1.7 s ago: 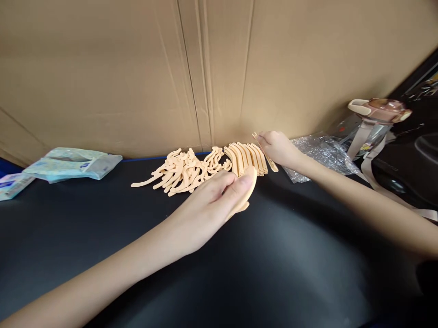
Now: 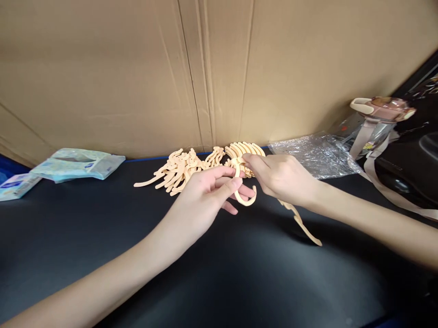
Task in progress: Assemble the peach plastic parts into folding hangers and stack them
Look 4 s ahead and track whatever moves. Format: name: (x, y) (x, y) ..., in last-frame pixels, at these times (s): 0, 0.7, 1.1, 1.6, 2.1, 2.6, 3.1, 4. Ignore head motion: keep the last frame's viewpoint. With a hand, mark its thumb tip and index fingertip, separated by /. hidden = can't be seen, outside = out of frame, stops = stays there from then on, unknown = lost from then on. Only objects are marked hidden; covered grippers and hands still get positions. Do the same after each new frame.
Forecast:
peach curved hanger arm: (264, 176) (272, 150) (253, 173) (256, 170) (250, 189) (271, 205) (273, 138) (263, 158)
peach hanger end piece with curved notch: (301, 223) (249, 221) (244, 176) (253, 180) (242, 236) (238, 221) (205, 193) (172, 165)
left hand: (246, 174)/(249, 181) (221, 146)/(212, 140) (232, 168)/(232, 186) (230, 170)/(237, 181) (246, 196)/(239, 216) (242, 190)/(237, 208) unknown
right hand: (255, 166)/(247, 168) (284, 138)/(279, 138) (266, 177)/(265, 176) (276, 189)/(275, 193) (254, 195)/(248, 192) (252, 174)/(251, 187) (274, 122)/(272, 128) (269, 162)/(256, 159)

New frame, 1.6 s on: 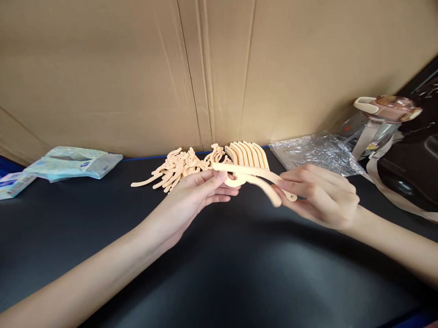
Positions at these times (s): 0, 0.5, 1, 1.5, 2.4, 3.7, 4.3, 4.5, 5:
peach curved hanger arm: (257, 171) (250, 191) (272, 208) (274, 138) (264, 158) (266, 166) stops
peach hanger end piece with curved notch: (253, 181) (241, 240) (237, 225) (204, 194) (171, 164) stops
left hand: (230, 171)/(237, 183) (245, 198)/(238, 219) (241, 192)/(236, 211) unknown
right hand: (277, 191)/(276, 196) (254, 197)/(248, 194) (253, 176)/(251, 189) (276, 121)/(274, 128) (270, 162)/(256, 159) (236, 230)/(224, 208) stops

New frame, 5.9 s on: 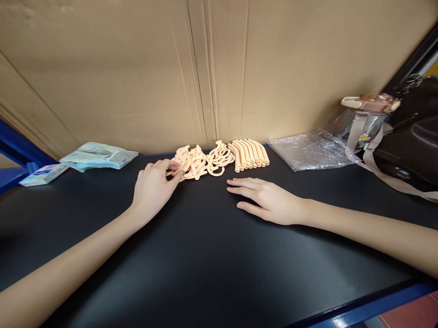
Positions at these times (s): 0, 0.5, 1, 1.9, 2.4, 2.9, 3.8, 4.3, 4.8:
peach hanger end piece with curved notch: (179, 159) (179, 158) (233, 185) (231, 212) (231, 216) stops
peach hanger end piece with curved notch: (160, 170) (160, 170) (160, 170) (160, 170) (160, 170) (156, 165) (150, 158) (219, 210) (220, 214)
left hand: (182, 171)/(180, 172) (179, 165)/(176, 163) (216, 197)/(212, 198) (222, 210)/(220, 214) (168, 161)/(169, 162) unknown
right hand: (239, 205)/(228, 191) (239, 205)/(228, 191) (241, 195)/(238, 160) (241, 196)/(235, 197) (242, 201)/(235, 199) stops

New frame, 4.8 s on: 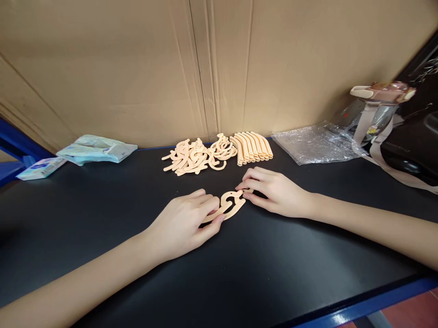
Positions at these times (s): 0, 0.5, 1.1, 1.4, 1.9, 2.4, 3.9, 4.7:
peach hanger end piece with curved notch: (222, 209) (221, 212) (225, 210) (224, 212) (223, 203) (224, 199) stops
peach hanger hook: (217, 162) (217, 162) (217, 162) (217, 162) (217, 162) (217, 163) (223, 188) (226, 189)
left hand: (221, 214)/(207, 222) (225, 221)/(214, 218) (224, 216)/(222, 207) (219, 201)/(220, 189) (221, 194)/(217, 172) (224, 197)/(219, 168) (218, 219)/(227, 207) (223, 224)/(230, 207)
right hand: (245, 195)/(238, 192) (245, 195)/(238, 192) (245, 194)/(238, 193) (244, 196)/(237, 193) (240, 193)/(235, 192) (239, 192)/(234, 191) (242, 187)/(238, 186) (240, 189)/(237, 187)

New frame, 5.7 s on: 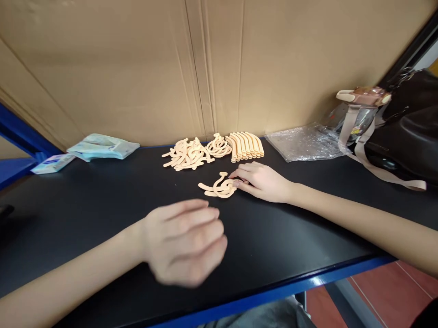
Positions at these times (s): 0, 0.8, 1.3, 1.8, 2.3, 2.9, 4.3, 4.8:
right hand: (233, 184)/(231, 181) (232, 183)/(231, 182) (232, 183)/(229, 183) (231, 185)/(229, 184) (231, 185)/(229, 184) (231, 185)/(230, 180) (243, 163)/(243, 164) (260, 147)/(255, 143)

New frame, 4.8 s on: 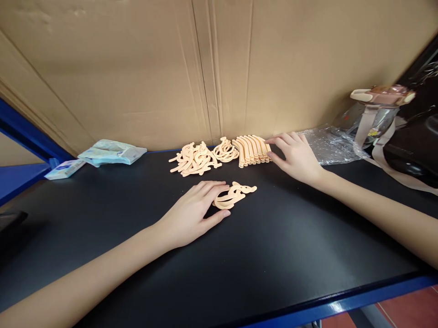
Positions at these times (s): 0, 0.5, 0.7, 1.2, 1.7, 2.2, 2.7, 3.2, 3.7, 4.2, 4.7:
peach curved hanger arm: (266, 147) (266, 147) (266, 147) (266, 147) (270, 148) (271, 146) (273, 146) (278, 137) (248, 157) (236, 180) (235, 181)
right hand: (270, 152)/(264, 146) (267, 154)/(265, 144) (265, 162)/(265, 143) (272, 158)/(268, 152) (273, 156)/(271, 154) (276, 155)/(275, 150) (278, 153)/(274, 144) (285, 147)/(281, 136) (267, 169)/(256, 154) (255, 189)/(241, 179) (256, 184)/(246, 174)

